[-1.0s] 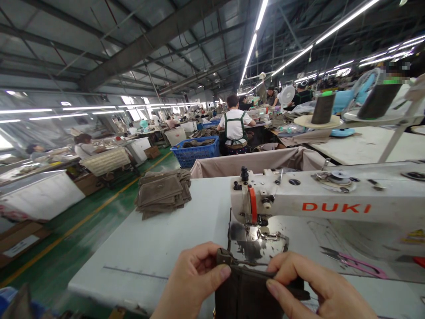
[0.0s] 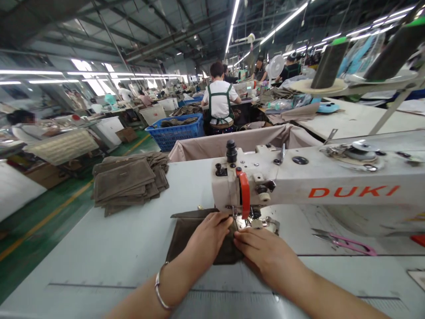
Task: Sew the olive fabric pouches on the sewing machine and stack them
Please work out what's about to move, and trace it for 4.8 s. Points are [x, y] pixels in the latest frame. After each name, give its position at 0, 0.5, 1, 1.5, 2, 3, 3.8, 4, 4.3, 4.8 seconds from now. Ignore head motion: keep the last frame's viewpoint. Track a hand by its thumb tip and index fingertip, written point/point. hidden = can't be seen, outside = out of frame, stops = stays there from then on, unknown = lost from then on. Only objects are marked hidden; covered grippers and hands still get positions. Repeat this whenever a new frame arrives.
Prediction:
olive fabric pouch: [203, 237] [204, 240] [203, 240] [205, 237] [206, 237] [203, 226] [204, 220] [205, 219] [203, 218] [199, 209]
metal swing-away seam guide: [264, 224] [264, 224] [264, 224] [257, 230] [256, 225] stops
left hand: [227, 230]/[236, 221] [228, 233]/[237, 225] [228, 231]/[238, 226] [230, 265]/[243, 249] [232, 262]/[242, 248] [234, 245]/[244, 238] [237, 247]/[240, 244] [235, 243]/[241, 242] [235, 242]/[242, 246] [234, 232]/[237, 234]
right hand: [244, 251]/[233, 244] [245, 260]/[233, 249] [243, 262]/[231, 250] [273, 233]/[266, 232] [256, 259]/[251, 261] [249, 267]/[239, 266] [255, 259]/[243, 255] [255, 258]/[242, 253] [254, 258]/[243, 254] [254, 248]/[240, 239]

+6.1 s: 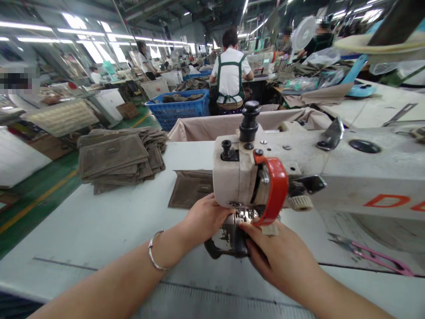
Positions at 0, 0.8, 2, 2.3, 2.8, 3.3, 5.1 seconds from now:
olive fabric pouch: [196, 190] [201, 266] [212, 261] [221, 265] [209, 262] [213, 259] [213, 234]
left hand: [231, 211]/[237, 215] [222, 240]/[242, 239] [206, 227]/[204, 208] [200, 228]/[201, 217] [178, 295]/[178, 273] outside [234, 297]/[244, 298]
right hand: [252, 241]/[241, 226] [252, 256]/[234, 248] [254, 257]/[240, 249] [253, 256]/[237, 243] [250, 318]/[237, 305] outside [253, 310]/[237, 293]

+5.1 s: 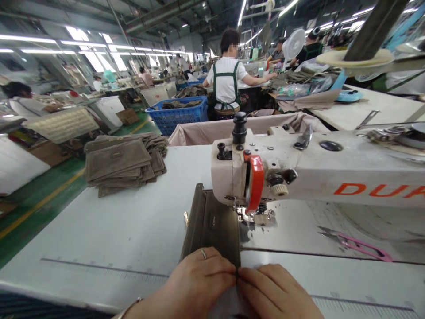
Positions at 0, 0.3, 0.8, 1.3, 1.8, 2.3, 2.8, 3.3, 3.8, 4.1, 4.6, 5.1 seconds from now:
olive fabric pouch: [212, 230] [213, 219] [209, 200] [208, 186] [204, 187] [200, 248] [198, 243] [199, 233] [198, 214] [200, 202] [198, 208] [197, 203]
left hand: [233, 286]/[242, 288] [230, 259]/[241, 263] [230, 230]/[239, 232] [227, 212]/[233, 215] [226, 217]/[230, 210] [235, 280]/[246, 258] [223, 268]/[242, 251] [227, 263]/[243, 247] [233, 237]/[239, 223] [223, 226]/[229, 218] [235, 230]/[239, 230] [234, 217]/[237, 220]
right hand: [250, 297]/[236, 284] [249, 270]/[235, 264] [249, 240]/[237, 236] [250, 230]/[238, 220] [248, 232]/[239, 226] [252, 241]/[239, 241] [253, 243]/[241, 243] [253, 240]/[239, 238] [254, 237]/[236, 223] [257, 222]/[255, 222] [247, 234]/[237, 232] [248, 224]/[239, 222]

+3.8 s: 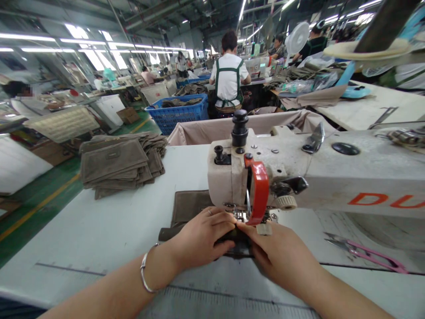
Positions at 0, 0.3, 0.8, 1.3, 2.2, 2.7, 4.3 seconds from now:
olive fabric pouch: [198, 215] [200, 203] [197, 210] [197, 203] [196, 201] [196, 201] [107, 161]
left hand: [233, 243]/[239, 228] [222, 230]/[229, 222] [235, 236]/[239, 235] [234, 222]/[237, 224] [233, 220]/[236, 221] [232, 222]/[236, 223] outside
right hand: [255, 242]/[237, 228] [259, 227]/[256, 227] [248, 240]/[238, 238] [249, 229]/[240, 226] [249, 225]/[242, 227] [248, 226]/[241, 228] unknown

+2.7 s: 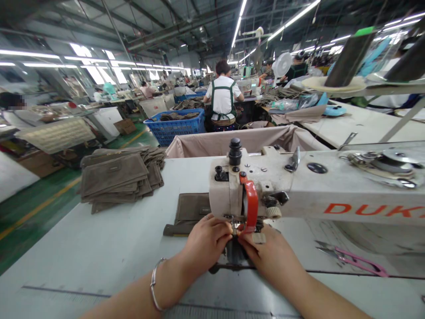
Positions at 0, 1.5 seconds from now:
olive fabric pouch: [195, 213] [110, 174]
left hand: [230, 233]/[234, 234] outside

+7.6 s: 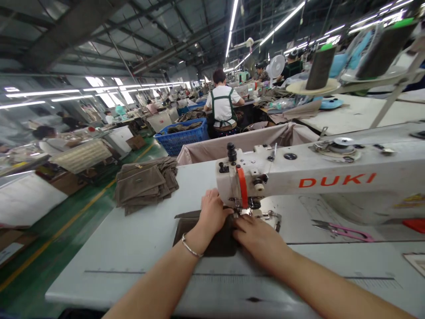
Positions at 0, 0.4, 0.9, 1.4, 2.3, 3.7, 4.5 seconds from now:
olive fabric pouch: [206, 235] [211, 235] [212, 233] [212, 232] [212, 229] [212, 218] [209, 214]
metal swing-away seam guide: [267, 216] [267, 216] [267, 216] [267, 216] [261, 226] [261, 220] [261, 220]
left hand: [231, 209]/[234, 205] [235, 225]/[243, 220] [236, 225]/[244, 220] [234, 224]/[243, 220] [240, 256]/[248, 236] [239, 240]/[248, 238] [231, 233]/[241, 226]
right hand: [239, 238]/[237, 242] [250, 240]/[242, 238] [250, 242]/[242, 241] [249, 241]/[241, 241] [276, 228]/[267, 225] [260, 246]/[250, 245] [348, 242]/[336, 233]

